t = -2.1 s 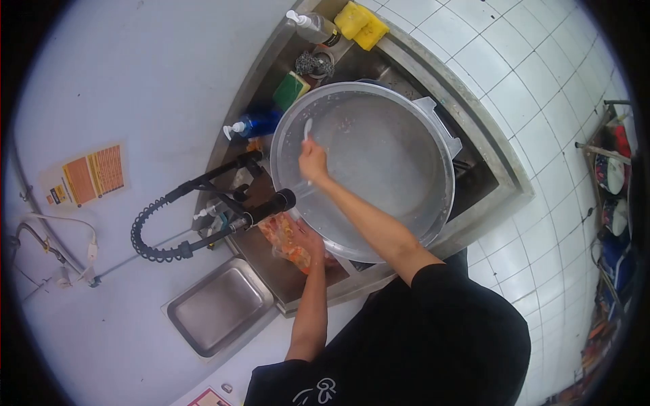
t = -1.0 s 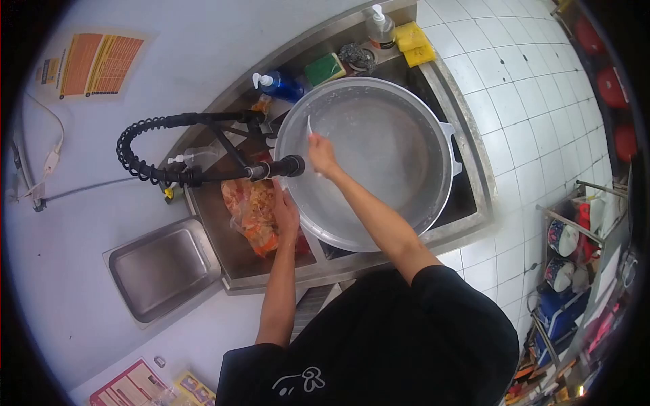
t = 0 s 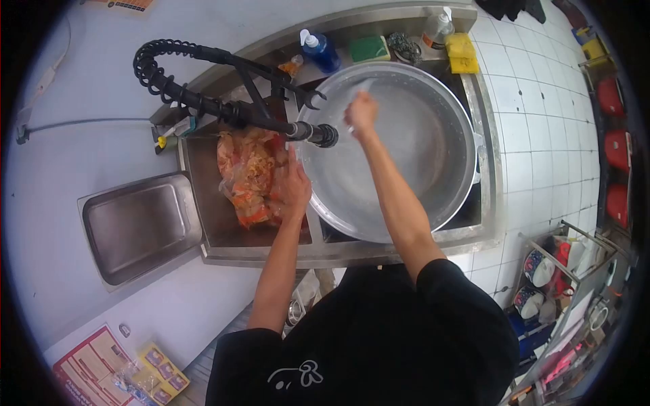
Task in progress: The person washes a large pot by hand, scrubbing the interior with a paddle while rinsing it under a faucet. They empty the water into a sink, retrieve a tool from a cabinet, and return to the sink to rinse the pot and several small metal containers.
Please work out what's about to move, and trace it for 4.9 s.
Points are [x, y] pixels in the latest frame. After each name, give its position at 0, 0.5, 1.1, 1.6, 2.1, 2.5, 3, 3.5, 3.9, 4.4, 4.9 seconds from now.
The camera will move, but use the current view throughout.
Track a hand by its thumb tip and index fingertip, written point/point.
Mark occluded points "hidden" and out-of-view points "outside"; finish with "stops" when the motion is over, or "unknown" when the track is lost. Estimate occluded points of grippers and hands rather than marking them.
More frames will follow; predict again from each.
white plastic rice paddle: [360, 97] [375, 148] [386, 145] [400, 166] [420, 164] [443, 159] [437, 127] [427, 107] [416, 92] [422, 91] [428, 95]
black spring-neck spray faucet: [305, 132] [308, 131] [312, 102] [348, 89] [368, 85] [384, 100] [382, 103] [363, 83] [351, 88] [347, 91] [346, 91]
left hand: [299, 162]/[290, 143] [337, 131]/[314, 113] [332, 97]/[317, 89] [375, 86]/[360, 76] [396, 85]/[383, 77] [411, 103]/[401, 95] [410, 107]/[400, 100] [392, 84]/[381, 77] [378, 88]/[368, 80] stops
right hand: [358, 91]/[347, 98] [378, 144]/[372, 148] [392, 144]/[384, 148] [405, 165]/[400, 169] [425, 163]/[417, 167] [445, 165]/[439, 161] [440, 126]/[435, 125] [425, 109]/[423, 106] [415, 90]/[413, 87] [420, 86]/[421, 84] [431, 85]/[431, 84]

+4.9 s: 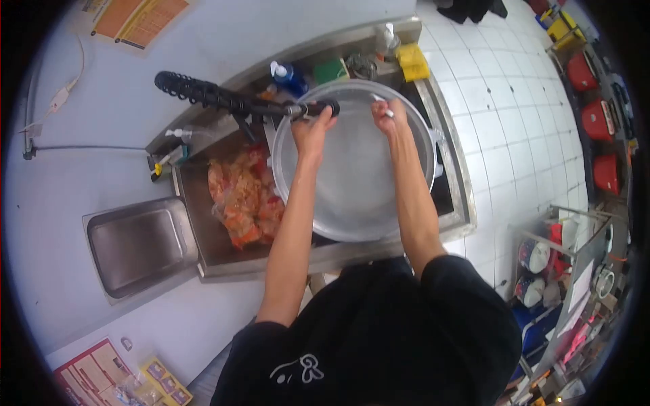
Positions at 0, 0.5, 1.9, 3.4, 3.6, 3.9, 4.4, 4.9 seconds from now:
white plastic rice paddle: [381, 103] [373, 102] [363, 96] [305, 113] [310, 111] [307, 111] [316, 104] [317, 108]
black spring-neck spray faucet: [308, 109] [308, 109] [284, 143] stops
left hand: [330, 101]/[321, 96] [326, 102]/[314, 95] [285, 166]/[268, 156] [281, 166]/[277, 161] [283, 164]/[278, 161] [284, 162]/[280, 158] stops
right hand: [382, 94]/[382, 93] [372, 97]/[372, 97] [361, 96]/[359, 88] [296, 122]/[308, 110] [305, 124]/[313, 114] [309, 117]/[315, 109] [312, 114]/[318, 109] [309, 119]/[312, 114]

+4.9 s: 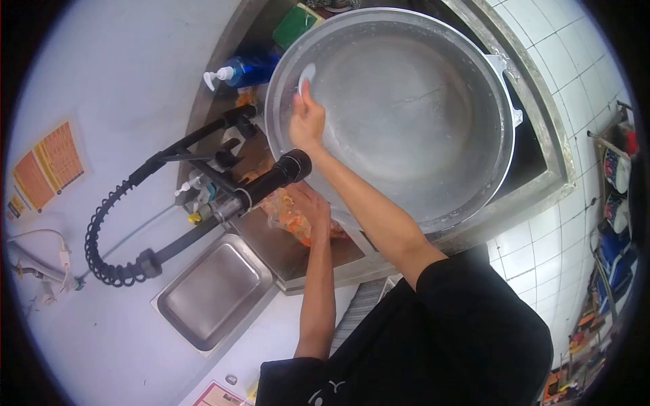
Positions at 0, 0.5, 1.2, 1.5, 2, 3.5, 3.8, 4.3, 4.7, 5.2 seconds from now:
white plastic rice paddle: [306, 83] [329, 67] [346, 40] [353, 45] [327, 86] hidden hidden [430, 43] [353, 41] [424, 105]
left hand: [300, 182]/[289, 172] [298, 178]/[291, 175] [292, 185]/[284, 183] [292, 182]/[281, 175] [287, 183]/[271, 175] [298, 188]/[281, 182] [301, 190]/[284, 185] [295, 188]/[280, 182] [292, 187]/[278, 178] [297, 183]/[285, 174]
right hand: [301, 104]/[305, 94] [328, 66]/[326, 75] [345, 29]/[351, 25] [352, 23]/[353, 22] [337, 62]/[325, 77] [366, 41]/[356, 38] [368, 30]/[362, 23] [443, 50]/[427, 40] [367, 45]/[368, 40] [433, 122]/[433, 115]

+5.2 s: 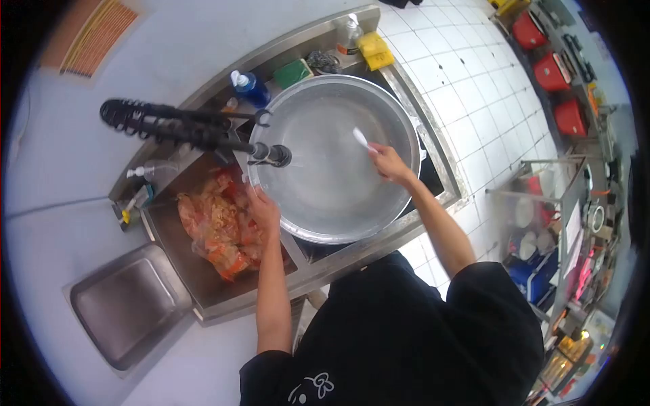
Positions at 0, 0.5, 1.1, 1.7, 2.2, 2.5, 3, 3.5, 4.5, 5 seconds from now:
white plastic rice paddle: [365, 142] [359, 98] [359, 104] [300, 117] [285, 123] [292, 120] [287, 121] [259, 154] [255, 176] [256, 164]
right hand: [370, 151]/[368, 150] [375, 87]/[379, 90] [367, 103]/[375, 104] [308, 115]/[306, 116] [297, 119]/[293, 113] [308, 122]/[301, 124] [298, 124]/[297, 125] [281, 163]/[278, 158] [268, 179]/[273, 159] [269, 167]/[276, 144]

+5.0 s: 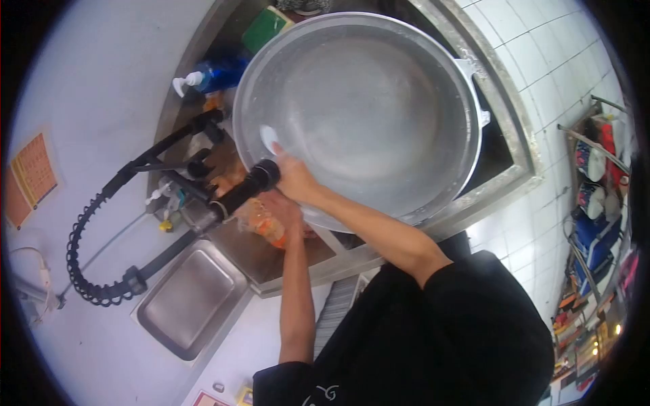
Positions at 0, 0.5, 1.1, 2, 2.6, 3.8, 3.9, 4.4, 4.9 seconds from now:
white plastic rice paddle: [271, 141] [288, 133] [320, 124] [333, 338] [336, 391] [351, 370] [359, 358] [389, 301] [409, 253]
left hand: [266, 183]/[260, 176] [268, 184]/[255, 181] [260, 140]/[266, 131] [320, 307]/[324, 297] outside [433, 400]/[431, 392] [435, 394]/[434, 385] [426, 286]/[425, 284] [418, 231]/[411, 239]
right hand: [273, 160]/[273, 130] [287, 152]/[281, 157] [293, 182]/[288, 176] [342, 237]/[337, 224] [343, 374]/[335, 370] [328, 310]/[323, 301] [356, 328]/[355, 323] [396, 272]/[396, 268] [406, 261]/[401, 255]

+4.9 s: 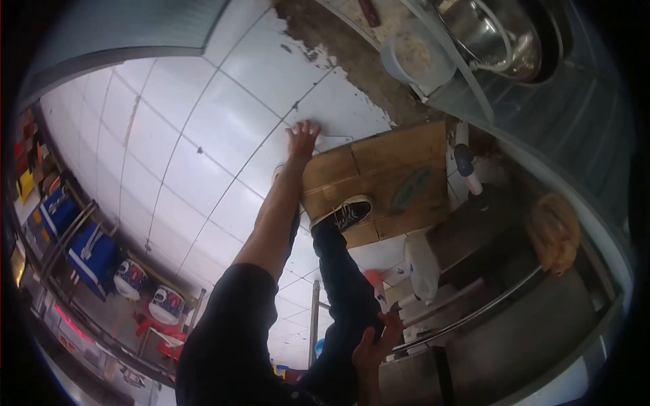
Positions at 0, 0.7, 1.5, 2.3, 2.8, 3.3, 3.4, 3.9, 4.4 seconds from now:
white plastic rice paddle: [323, 140] hidden outside outside hidden hidden hidden hidden hidden
left hand: [311, 152]/[319, 122] outside outside unknown
right hand: [373, 324]/[384, 315] outside outside unknown

